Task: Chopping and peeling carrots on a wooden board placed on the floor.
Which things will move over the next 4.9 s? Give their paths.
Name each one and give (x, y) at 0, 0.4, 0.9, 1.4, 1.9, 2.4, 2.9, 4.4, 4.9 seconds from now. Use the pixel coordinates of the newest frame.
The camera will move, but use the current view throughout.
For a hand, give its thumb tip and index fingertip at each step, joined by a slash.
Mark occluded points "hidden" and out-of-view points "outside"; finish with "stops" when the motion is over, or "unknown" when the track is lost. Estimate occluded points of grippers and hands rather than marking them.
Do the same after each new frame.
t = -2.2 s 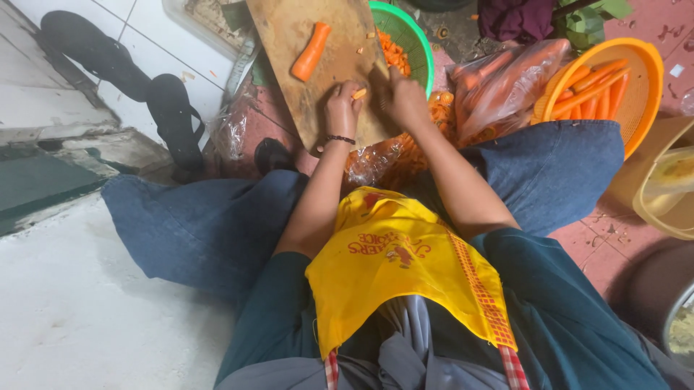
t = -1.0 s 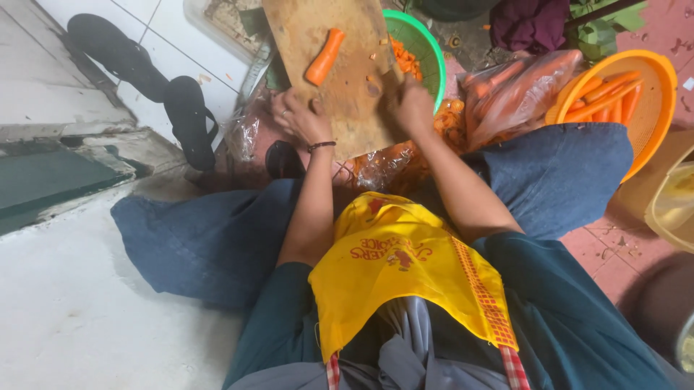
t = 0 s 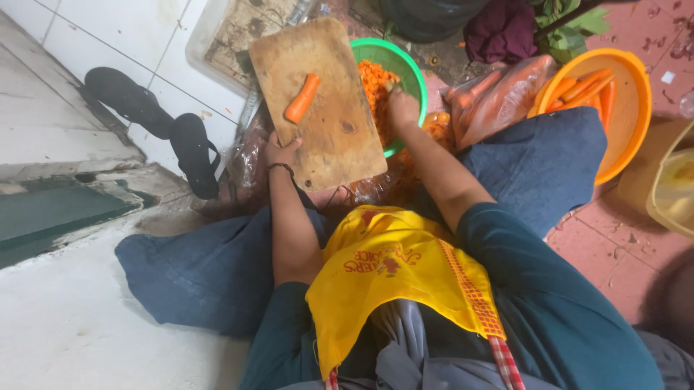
wooden cutting board: (318, 102) (338, 106) stops
wooden-handled crinkle cutter: (388, 91) (395, 80) (362, 99) (341, 109) (357, 107) (353, 124) (349, 119) (347, 122) (354, 112)
peeled carrot with narrow end: (303, 99) (303, 99) (328, 115) (345, 115) (350, 93) stops
left hand: (301, 139)/(289, 128) (321, 144)/(306, 130) (336, 127)/(328, 108) (347, 133)/(345, 117) (352, 139)/(346, 119) (342, 131)/(340, 120) (351, 129)/(345, 126) (351, 130)/(344, 128) (347, 134)/(341, 117)
right hand: (397, 96)/(399, 95) (395, 87)/(399, 85) (369, 101)/(376, 94) (355, 121)/(354, 106) (363, 119)/(368, 107) (366, 138)/(366, 128) (361, 131)/(361, 116) (357, 136)/(353, 107) (362, 132)/(355, 94)

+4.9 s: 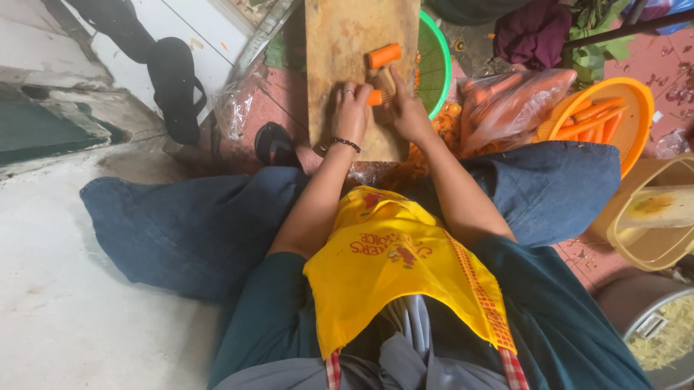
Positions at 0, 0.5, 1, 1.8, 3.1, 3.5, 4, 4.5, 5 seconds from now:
wooden-handled crinkle cutter: (386, 85) (388, 87) (388, 84) (379, 82) (386, 91) (384, 89) (379, 82) (377, 85) (373, 95)
left hand: (367, 106)/(367, 86) (348, 103)/(316, 80) (376, 99)/(375, 86) (369, 101)/(369, 91) (373, 111)/(381, 96) (372, 106)/(379, 92) (372, 99)/(374, 90) (369, 96)/(372, 89) (367, 99)/(368, 97)
right hand: (387, 109)/(393, 65) (395, 98)/(400, 87) (392, 95)/(401, 85) (385, 97)/(391, 84) (391, 105)/(395, 98) (391, 103)/(396, 96) (382, 96)/(390, 86) (382, 96)/(388, 88) (380, 104)/(384, 93)

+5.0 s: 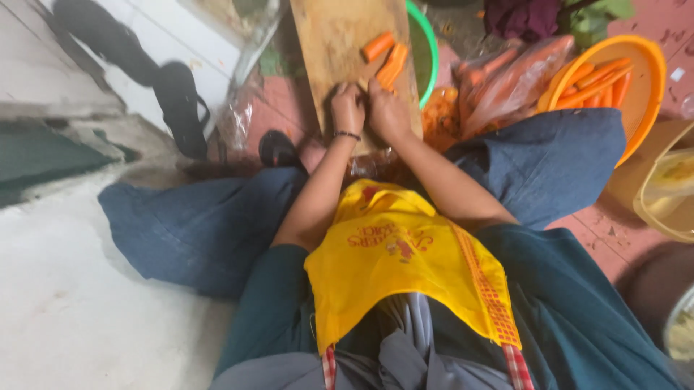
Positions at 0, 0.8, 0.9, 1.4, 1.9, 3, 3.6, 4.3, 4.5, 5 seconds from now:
wooden-handled crinkle cutter: (364, 89) (371, 97) (353, 108) (371, 75) (368, 85) (358, 94) (415, 94) (374, 85) stops
carrot slab: (386, 76) (354, 56) (343, 59) hidden hidden hidden (371, 105) (366, 98) stops
left hand: (361, 94)/(360, 91) (348, 64)/(344, 39) (336, 63)/(335, 41) (359, 92)/(359, 81) (359, 93)/(358, 85) (356, 92)/(353, 87) (356, 105)/(376, 97) (363, 111)/(363, 87) stops
right hand: (373, 96)/(375, 84) (378, 107)/(384, 91) (359, 118)/(364, 105) (378, 85)/(385, 76) (371, 92)/(378, 80) (370, 102)/(371, 92) (413, 103)/(427, 94) (383, 97)/(385, 93) (383, 97)/(387, 92) (382, 95)/(384, 83)

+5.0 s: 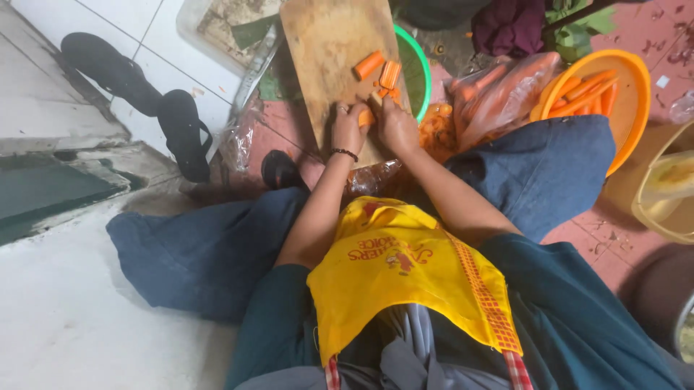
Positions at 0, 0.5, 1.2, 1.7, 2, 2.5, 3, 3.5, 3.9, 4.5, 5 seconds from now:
wooden cutting board: (346, 78) (346, 78) (346, 78) (346, 78) (346, 78) (346, 78) (346, 78) (330, 87) (329, 87) (345, 83) (345, 83)
wooden-handled crinkle cutter: (375, 104) (369, 107) (360, 110) (367, 109) (404, 92) (390, 107) (427, 95) (369, 109) (398, 85) (382, 99) (383, 98)
ridged carrot slab: (390, 74) (390, 74) (390, 74) (390, 74) (376, 79) (326, 72) (374, 102) (330, 105) (299, 107) (370, 127) (367, 115)
diced carrot pile: (388, 93) (388, 93) (388, 93) (388, 93) (388, 93) (388, 93) (398, 123) hidden hidden hidden hidden
left hand: (363, 126)/(363, 105) (362, 125)/(362, 105) (358, 123)/(356, 112) (353, 124)/(352, 112) (371, 89)/(366, 74) (319, 80)/(315, 62) (362, 97)/(363, 96) (277, 80)/(280, 74) (310, 111)/(280, 98) (345, 113)/(333, 99) (366, 117)/(362, 103)
right hand: (382, 113)/(383, 101) (381, 118)/(380, 101) (372, 117)/(375, 105) (370, 118)/(378, 108) (400, 99)/(412, 96) (402, 116)/(403, 108) (429, 100)/(438, 96) (374, 120)/(382, 114) (399, 93)/(407, 86) (391, 110)/(394, 101) (385, 107)/(392, 94)

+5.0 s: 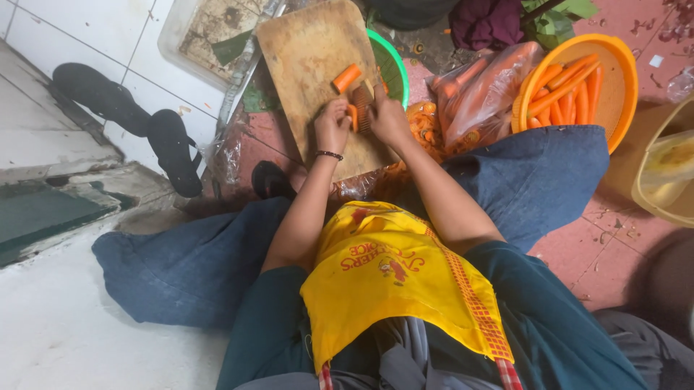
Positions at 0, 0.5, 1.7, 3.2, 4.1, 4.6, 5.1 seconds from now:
wooden-handled crinkle cutter: (365, 99) (355, 96) (349, 113) (375, 102) (371, 107) (370, 107) (363, 105)
left hand: (352, 119)/(347, 105) (351, 116)/(345, 106) (348, 116)/(347, 114) (350, 129)/(350, 115) (350, 131)/(349, 123) (349, 130)/(348, 113) (354, 126)/(353, 109)
right hand: (369, 108)/(375, 95) (362, 106)/(367, 97) (360, 118)/(363, 110) (382, 109)/(388, 101) (373, 117)/(381, 111) (374, 116)/(381, 109) (372, 112)/(374, 107)

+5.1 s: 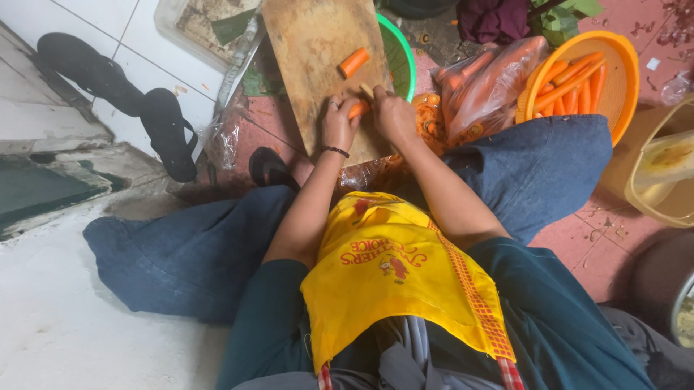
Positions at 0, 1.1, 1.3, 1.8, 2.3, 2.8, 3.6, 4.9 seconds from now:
wooden-handled crinkle cutter: (367, 95) (359, 89) (356, 90) (359, 91) (377, 85) (420, 78) (382, 81) (350, 87)
peeled carrot with narrow end: (354, 63) (354, 63) (354, 63) (354, 63) (354, 63) (354, 63) (354, 63) (348, 107)
left hand: (356, 117)/(355, 100) (353, 110)/(353, 95) (352, 107)/(353, 93) (350, 104)/(354, 98) (352, 113)/(349, 93) (383, 96)/(371, 75) (320, 96)/(298, 69) (348, 100)/(342, 92)
right hand: (375, 103)/(378, 98) (362, 100)/(369, 91) (364, 103)/(370, 95) (366, 100)/(370, 90) (378, 92)/(388, 86) (418, 84)/(431, 73) (388, 87)/(395, 80) (358, 95)/(364, 86)

